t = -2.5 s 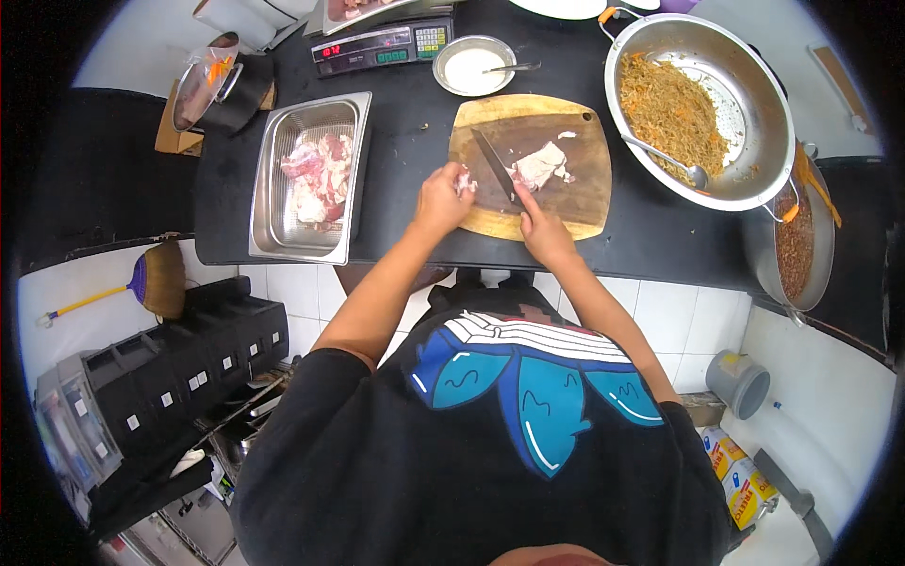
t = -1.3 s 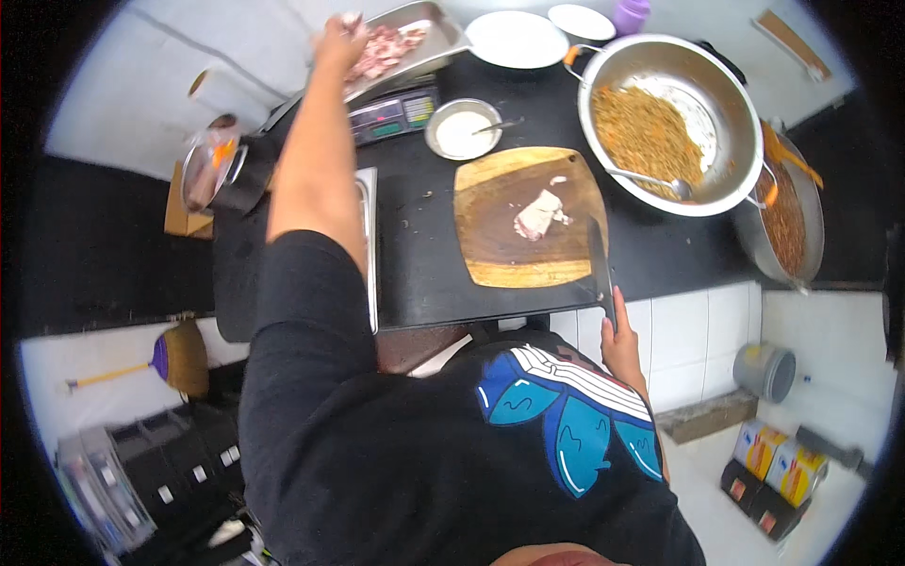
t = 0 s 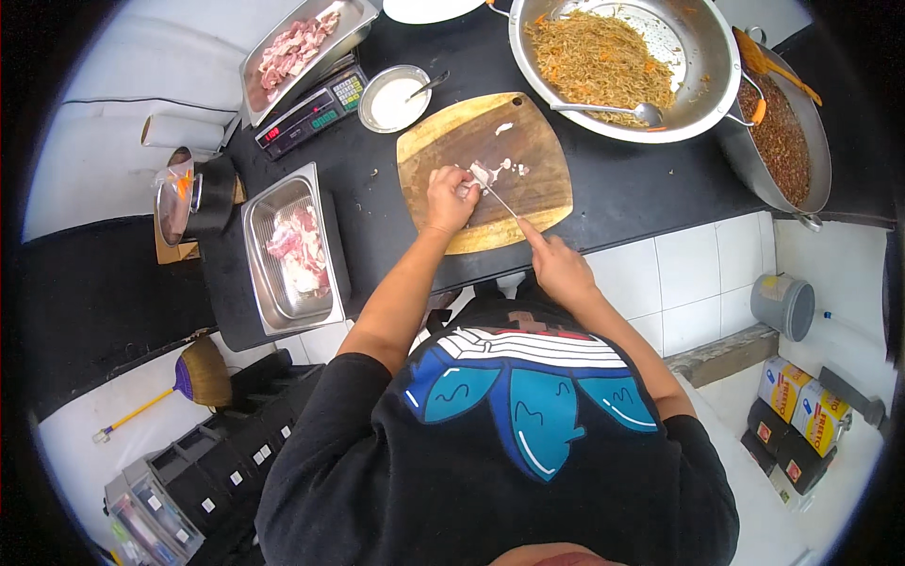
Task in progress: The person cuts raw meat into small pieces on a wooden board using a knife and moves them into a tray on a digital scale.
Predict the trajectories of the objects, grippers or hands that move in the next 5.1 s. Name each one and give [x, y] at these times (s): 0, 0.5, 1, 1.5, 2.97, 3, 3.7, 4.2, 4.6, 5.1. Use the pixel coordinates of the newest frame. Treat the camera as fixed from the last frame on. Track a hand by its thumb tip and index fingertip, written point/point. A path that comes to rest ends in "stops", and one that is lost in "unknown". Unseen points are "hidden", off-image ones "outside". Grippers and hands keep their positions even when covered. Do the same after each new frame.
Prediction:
kitchen knife: [506, 207] [497, 191] [489, 181] [499, 191] [470, 189] [472, 192] [461, 208] [459, 198] [496, 223] [495, 224]
fatty piece of raw meat: [479, 177] [480, 177] [479, 177] [476, 182] [460, 200] [457, 202] [458, 205] [458, 201] [472, 213] [461, 213]
left hand: [475, 187]/[469, 180] [479, 187]/[476, 179] [481, 187]/[478, 182] [474, 184]/[466, 174] [454, 196]/[449, 190] [448, 196]/[443, 191] [454, 207]/[448, 202] stops
right hand: [537, 256]/[525, 220] [530, 241]/[515, 206] [526, 230]/[508, 197] [538, 236]/[522, 204] [505, 225]/[489, 196] [510, 228]/[494, 198] [503, 253]/[483, 221] [506, 247]/[481, 215] [542, 271]/[518, 241] [540, 268]/[521, 237]

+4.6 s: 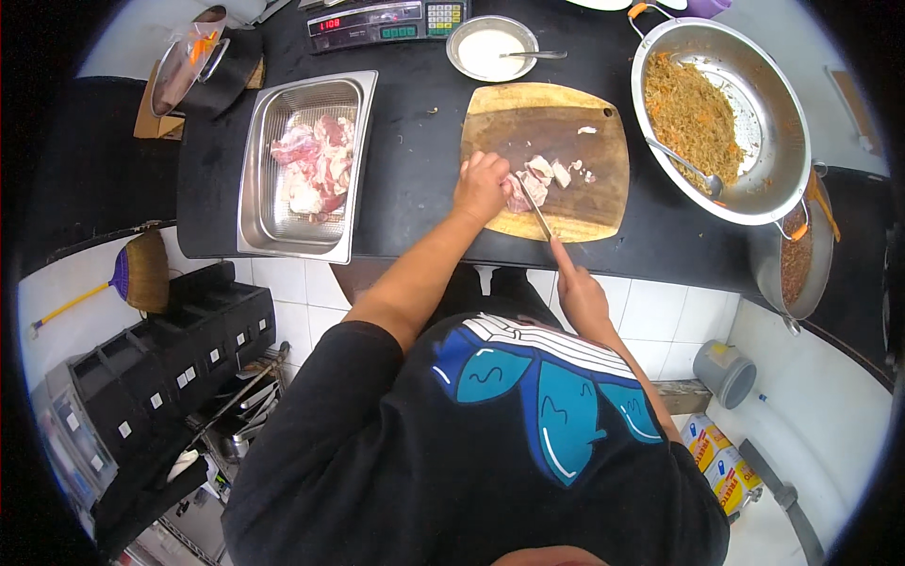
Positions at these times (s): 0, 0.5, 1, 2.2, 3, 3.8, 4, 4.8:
kitchen knife: [537, 212] [542, 214] [542, 207] [535, 192] [521, 220] [517, 214] [509, 190] [575, 217]
fatty piece of raw meat: [519, 194] [515, 190] [512, 183] [502, 192] [509, 194] [510, 197] [506, 196] [507, 170]
left hand: [505, 182]/[502, 176] [507, 184]/[508, 175] [505, 185]/[501, 173] [494, 178]/[485, 186] [499, 200]/[500, 191] [499, 200]/[503, 191] [502, 202]/[505, 195] [507, 187]/[515, 177]
right hand: [562, 275]/[554, 239] [567, 272]/[563, 238] [563, 265]/[558, 229] [556, 241]/[554, 205] [540, 280]/[541, 242] [529, 275]/[533, 236] [521, 254]/[524, 215] [577, 267]/[592, 233]

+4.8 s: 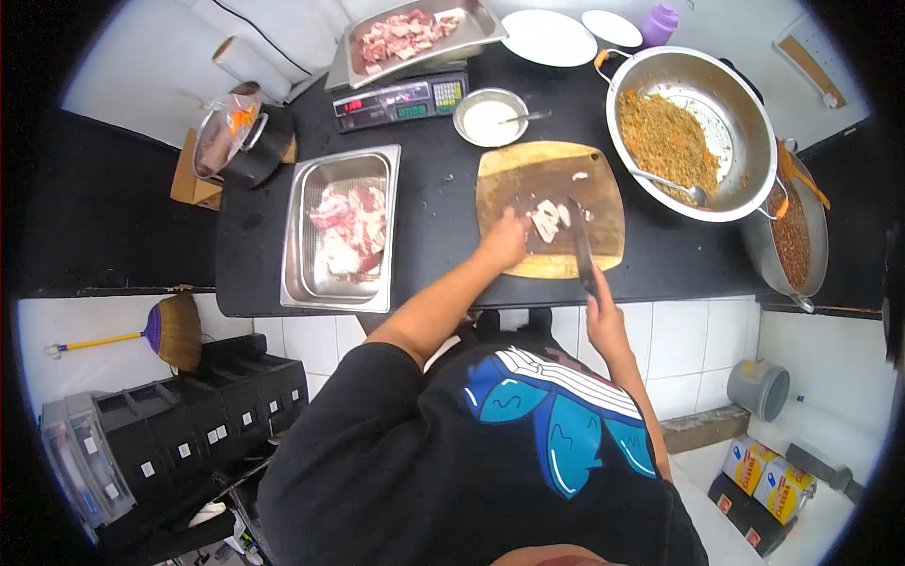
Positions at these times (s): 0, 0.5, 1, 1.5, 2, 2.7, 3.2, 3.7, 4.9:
kitchen knife: [583, 252] [618, 276] [595, 281] [571, 267] [544, 264] [539, 256] [527, 212] [582, 260] [604, 270]
small chunks of fatty meat: [549, 219] [549, 219] [549, 219] [535, 230] [534, 232] [532, 233] [524, 242] [546, 221] [549, 202]
left hand: [522, 239]/[528, 230] [419, 21]/[407, 22] [521, 224]/[536, 214] [527, 247]/[518, 229] [526, 245]/[521, 237] [521, 244]/[520, 236] [520, 246]/[512, 236] [539, 218]/[546, 206] [549, 196]/[552, 192]
right hand: [591, 298]/[599, 263] [614, 331]/[630, 298] [595, 330]/[607, 295] [577, 321]/[586, 284] [561, 320]/[560, 284] [560, 308]/[554, 273] [547, 264]/[544, 229] [588, 311]/[596, 277] [605, 319]/[619, 286]

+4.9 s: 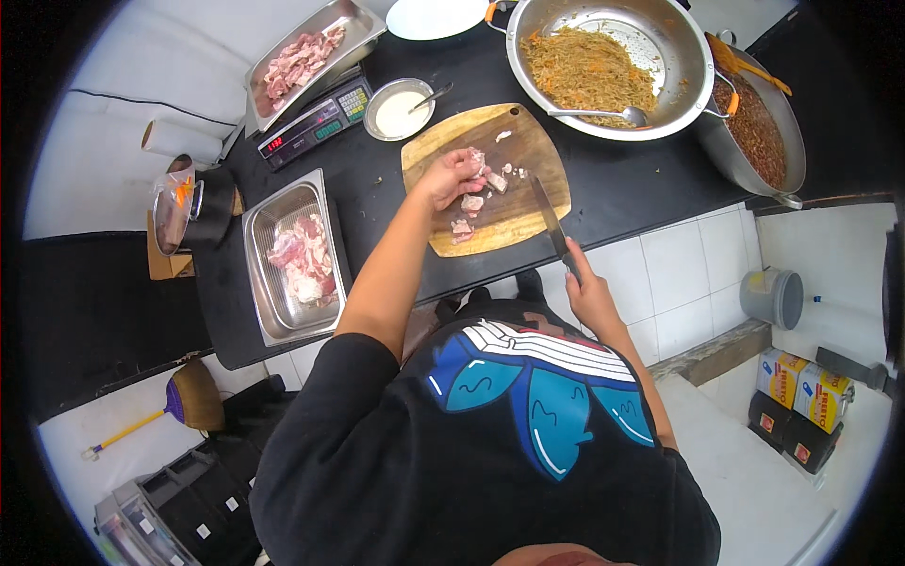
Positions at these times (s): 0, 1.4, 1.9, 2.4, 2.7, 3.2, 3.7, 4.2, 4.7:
kitchen knife: [552, 224] [538, 220] [549, 223] [559, 217] [584, 221] [589, 225] [587, 224] [585, 218] [567, 217]
small chunks of fatty meat: [478, 173] [471, 185] [470, 210] [499, 189] [297, 52] hidden hidden hidden hidden
left hand: [478, 166]/[481, 161] [474, 186]/[468, 178] [472, 226]/[476, 209] [499, 197]/[507, 191] [327, 35]/[300, 40] [407, 111]/[397, 103] [522, 185]/[514, 178] [484, 171]/[485, 171] [236, 98]/[229, 103]
right hand: [568, 274]/[571, 236] [561, 271]/[557, 233] [568, 274]/[568, 236] [579, 273]/[580, 235] [597, 276]/[602, 237] [601, 276]/[605, 238] [598, 275]/[604, 236] [600, 268]/[603, 228] [591, 271]/[588, 230]

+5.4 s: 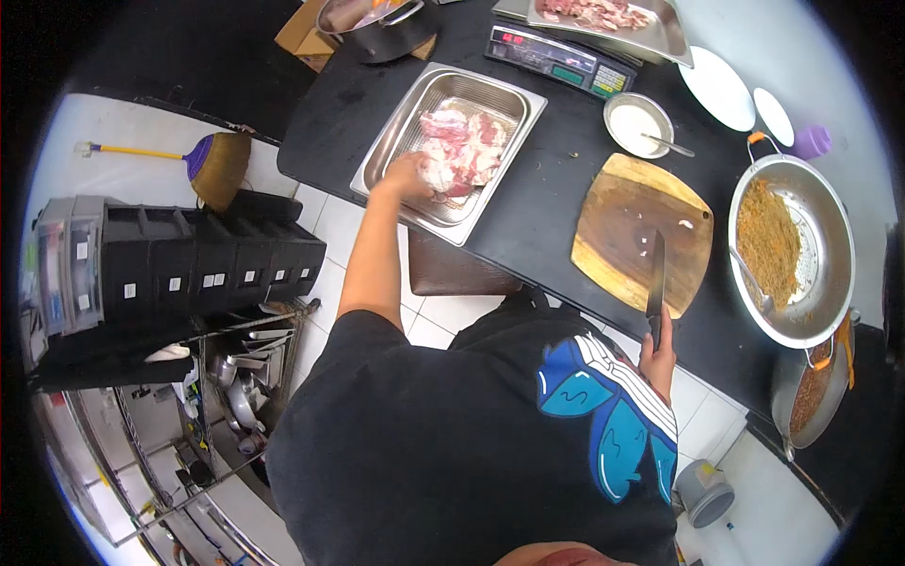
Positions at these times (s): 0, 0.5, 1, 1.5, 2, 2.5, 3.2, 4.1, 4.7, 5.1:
kitchen knife: [656, 283] [650, 287] [653, 290] [671, 322] [665, 315] [664, 315] [671, 323] [679, 320] [679, 358] [679, 363]
large slab of raw meat: [444, 167] [452, 165] [452, 91] [664, 258] [664, 258] [664, 258] [664, 258] [664, 258] [664, 267] [697, 263]
left hand: [428, 194]/[425, 154] [442, 182]/[445, 161] [444, 100]/[454, 70] [611, 201]/[635, 189] [435, 198]/[435, 186] [419, 160]/[411, 164] [418, 149]/[419, 159] outside [666, 263]/[674, 247] [701, 238]/[705, 231]
right hand: [651, 337]/[668, 304] [646, 337]/[664, 305] [643, 341]/[662, 309] [652, 365]/[676, 340] [652, 362]/[672, 334] [650, 364]/[671, 337] [653, 371]/[676, 343] [655, 373]/[681, 346] [651, 394]/[680, 377] [651, 398]/[679, 382]

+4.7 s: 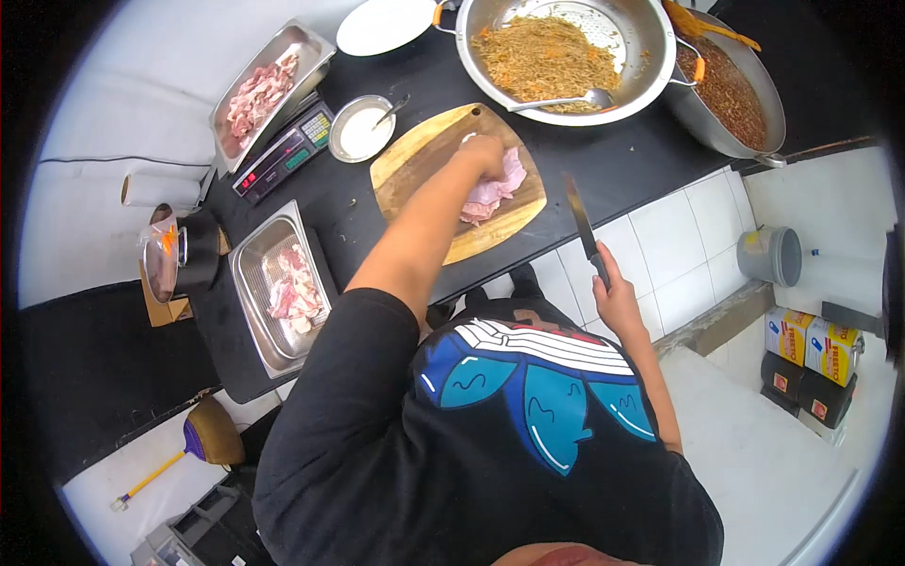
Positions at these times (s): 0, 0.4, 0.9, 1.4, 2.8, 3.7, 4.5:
kitchen knife: [584, 229] [592, 231] [573, 214] [454, 221] [448, 214] [468, 249] [486, 199]
large slab of raw meat: [493, 187] [485, 166] [459, 191] [465, 187] stops
left hand: [499, 178]/[492, 159] [480, 138]/[472, 132] [405, 229]/[412, 221] [431, 217]/[422, 210] [436, 221]/[429, 216] [442, 240]/[434, 235] [457, 240]/[449, 229]
right hand: [597, 279]/[602, 241] [605, 280]/[610, 243] [595, 266]/[592, 229] [500, 253]/[478, 227] [501, 238]/[473, 217] [516, 282]/[492, 253] [528, 242]/[512, 205]

